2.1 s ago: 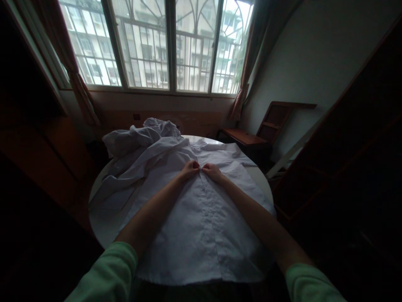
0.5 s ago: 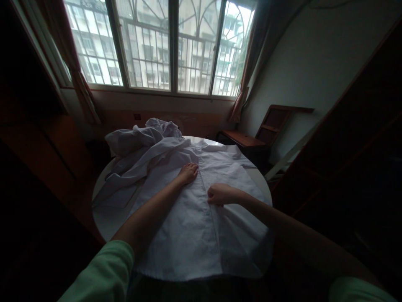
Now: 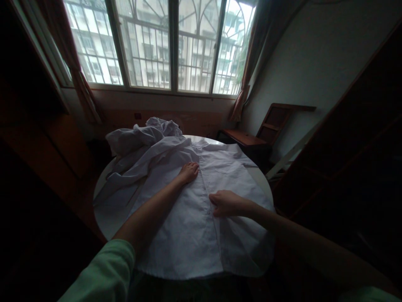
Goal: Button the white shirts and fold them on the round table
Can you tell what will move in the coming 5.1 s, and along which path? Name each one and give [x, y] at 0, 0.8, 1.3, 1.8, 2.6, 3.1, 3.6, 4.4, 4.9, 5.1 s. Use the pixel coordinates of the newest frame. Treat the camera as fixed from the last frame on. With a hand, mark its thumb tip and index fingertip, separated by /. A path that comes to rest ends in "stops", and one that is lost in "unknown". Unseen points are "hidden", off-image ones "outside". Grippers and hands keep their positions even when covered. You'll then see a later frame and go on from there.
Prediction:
left hand: [198, 170]/[199, 167] [198, 170]/[200, 168] [198, 170]/[199, 168] [204, 185]/[204, 189] stops
right hand: [216, 212]/[215, 209] [215, 217]/[210, 215] [203, 184]/[207, 188] [204, 188]/[205, 188] stops

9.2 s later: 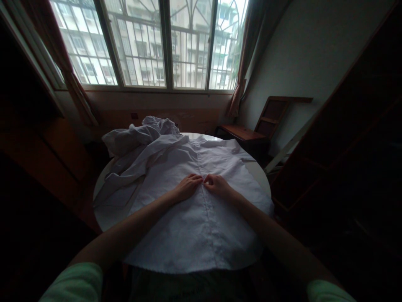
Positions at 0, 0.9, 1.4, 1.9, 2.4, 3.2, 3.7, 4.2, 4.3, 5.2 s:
white button-up shirt: [199, 198] [199, 198] [199, 198] [199, 198] [198, 197] [198, 188] stops
left hand: [200, 184]/[205, 183] [198, 185]/[204, 183] [199, 184]/[206, 183] [199, 185]/[205, 181] [198, 185]/[205, 180] [207, 211]/[208, 208] [207, 209]/[208, 207] [207, 208]/[206, 208] stops
right hand: [206, 184]/[205, 183] [204, 184]/[204, 182] [204, 183]/[204, 182] [204, 183]/[204, 182] [205, 201]/[206, 196] [215, 207]/[213, 208] [215, 206]/[210, 207] [213, 207]/[210, 208] stops

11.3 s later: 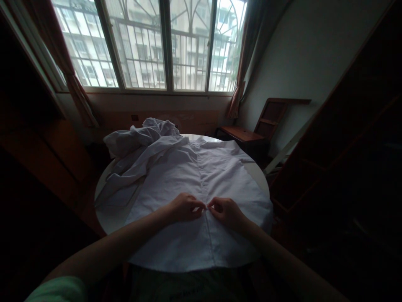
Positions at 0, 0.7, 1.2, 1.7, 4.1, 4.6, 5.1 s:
white button-up shirt: [198, 189] [198, 188] [197, 188] [197, 187] [186, 204] [190, 208] [190, 210]
left hand: [200, 210]/[206, 211] [200, 204]/[206, 201] [200, 202]/[206, 196] [198, 202]/[206, 195] [120, 182]/[119, 184] [126, 180]/[123, 184] [123, 181]/[119, 181]
right hand: [210, 208]/[209, 209] [208, 211]/[206, 206] [204, 239]/[211, 242] [215, 248]/[211, 247] [226, 157]/[227, 157] [249, 161]/[250, 164] [248, 166]/[250, 166]

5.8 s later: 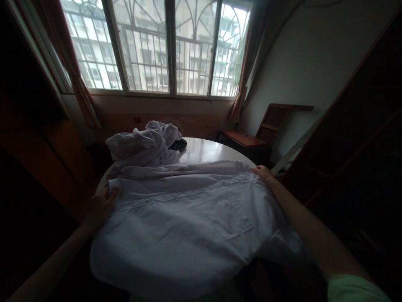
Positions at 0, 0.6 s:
right hand: [251, 169]/[252, 171] [262, 167]/[263, 167]

